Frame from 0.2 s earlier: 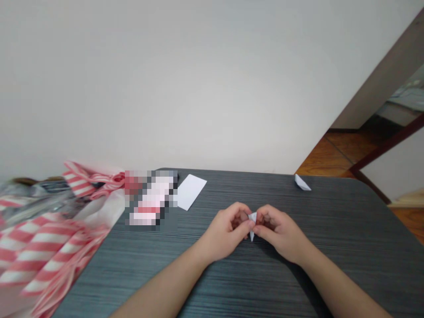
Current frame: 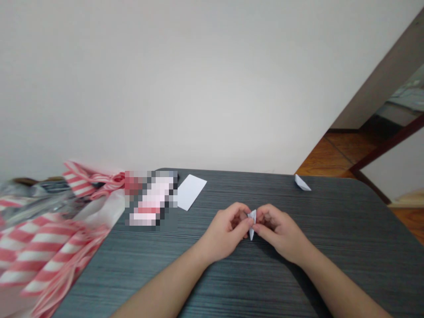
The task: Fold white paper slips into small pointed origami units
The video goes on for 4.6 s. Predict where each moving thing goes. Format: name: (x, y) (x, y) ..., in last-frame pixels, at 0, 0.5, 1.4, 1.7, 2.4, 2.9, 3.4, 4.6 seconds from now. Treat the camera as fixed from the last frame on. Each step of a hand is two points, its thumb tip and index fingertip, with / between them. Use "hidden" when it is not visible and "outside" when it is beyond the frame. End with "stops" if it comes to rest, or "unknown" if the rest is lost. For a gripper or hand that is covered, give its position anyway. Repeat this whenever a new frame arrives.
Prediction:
left hand: (254, 220)/(253, 220) (255, 224)/(254, 220) (250, 217)/(248, 209) (248, 220)/(249, 210) (252, 220)/(249, 214) (251, 219)/(248, 230) (252, 218)/(252, 222) (255, 225)/(249, 236)
right hand: (253, 226)/(255, 224) (255, 225)/(249, 215) (259, 220)/(252, 219) (256, 222)/(252, 223) (255, 221)/(258, 232) (252, 229)/(258, 241) (250, 229)/(256, 242) (254, 222)/(258, 235)

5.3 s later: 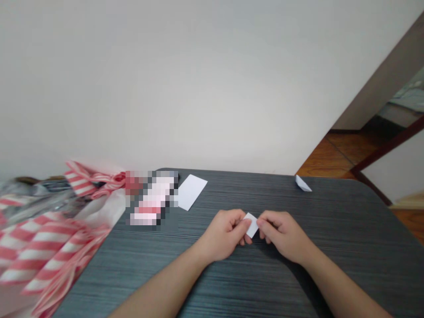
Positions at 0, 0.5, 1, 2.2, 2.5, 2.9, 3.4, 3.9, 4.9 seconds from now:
left hand: (254, 221)/(251, 236) (252, 218)/(249, 234) (252, 216)/(252, 234) (254, 222)/(255, 232) (253, 221)/(254, 228) (252, 220)/(251, 233) (252, 219)/(249, 234) (252, 218)/(249, 233) (254, 222)/(252, 235)
right hand: (256, 222)/(262, 238) (257, 224)/(259, 235) (254, 234)/(252, 232) (259, 220)/(261, 228) (260, 219)/(261, 226) (259, 219)/(260, 223) (258, 218)/(258, 217) (256, 222)/(260, 234) (253, 223)/(257, 235)

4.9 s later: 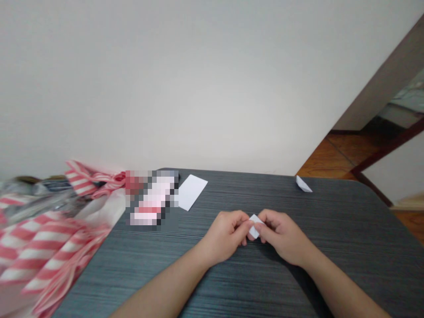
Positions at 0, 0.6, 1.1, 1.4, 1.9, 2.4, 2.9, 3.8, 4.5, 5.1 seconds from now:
small white folded origami paper: (254, 226) (255, 221) (253, 225) (253, 225) (255, 221) (253, 226) (253, 218) (250, 219) stops
left hand: (255, 223)/(253, 236) (251, 219)/(250, 236) (255, 223)/(251, 239) (253, 222)/(250, 238) (249, 218)/(247, 236) (254, 222)/(252, 237) (250, 217)/(245, 217) (252, 218)/(252, 229) (251, 216)/(248, 230) (252, 218)/(251, 235)
right hand: (254, 224)/(258, 236) (259, 220)/(262, 231) (257, 224)/(262, 237) (257, 223)/(260, 235) (260, 218)/(264, 232) (257, 223)/(262, 237) (261, 219)/(261, 228) (258, 227)/(252, 227) (258, 232)/(250, 228) (258, 227)/(255, 231)

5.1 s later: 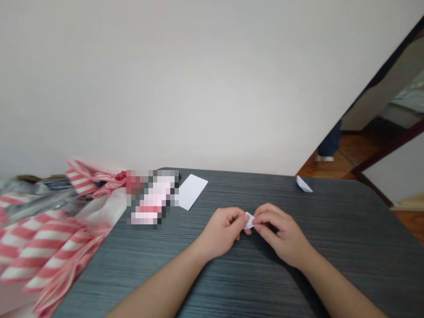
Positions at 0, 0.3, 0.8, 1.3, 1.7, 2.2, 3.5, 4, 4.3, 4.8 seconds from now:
right hand: (257, 225)/(254, 229) (258, 220)/(258, 226) (255, 222)/(254, 225) (256, 221)/(261, 235) (255, 223)/(257, 234) (255, 222)/(261, 234) (258, 217)/(264, 230) (257, 220)/(263, 231) (255, 222)/(258, 231) (255, 226)/(260, 237)

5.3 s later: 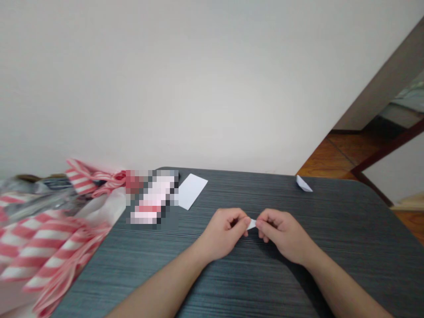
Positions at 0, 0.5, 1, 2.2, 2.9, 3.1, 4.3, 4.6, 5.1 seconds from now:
left hand: (250, 219)/(248, 236) (249, 217)/(247, 231) (250, 218)/(248, 234) (252, 220)/(257, 230) (249, 216)/(253, 211) (251, 217)/(254, 215) (254, 220)/(253, 229) (252, 217)/(250, 233) (248, 220)/(246, 234)
right hand: (258, 223)/(261, 234) (257, 224)/(256, 230) (255, 223)/(255, 224) (255, 223)/(253, 221) (259, 221)/(253, 222) (257, 223)/(252, 223) (254, 225)/(260, 238) (252, 226)/(254, 236) (320, 194)/(294, 190)

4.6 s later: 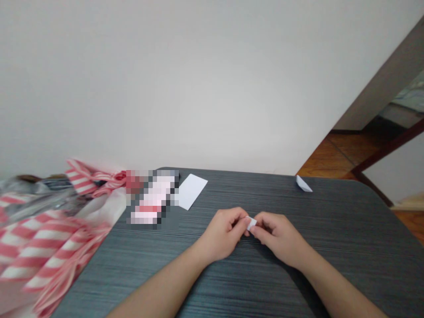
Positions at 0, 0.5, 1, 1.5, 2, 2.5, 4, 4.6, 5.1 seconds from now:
left hand: (251, 218)/(250, 234) (247, 221)/(245, 235) (248, 221)/(245, 235) (251, 221)/(248, 234) (248, 217)/(249, 232) (247, 216)/(245, 226) (251, 221)/(252, 228) stops
right hand: (251, 227)/(253, 237) (319, 196)/(293, 191) (320, 192)/(292, 189) (253, 225)/(254, 231) (255, 223)/(258, 234) (256, 223)/(255, 221) (256, 225)/(252, 225) (255, 220)/(254, 230) (256, 221)/(255, 230)

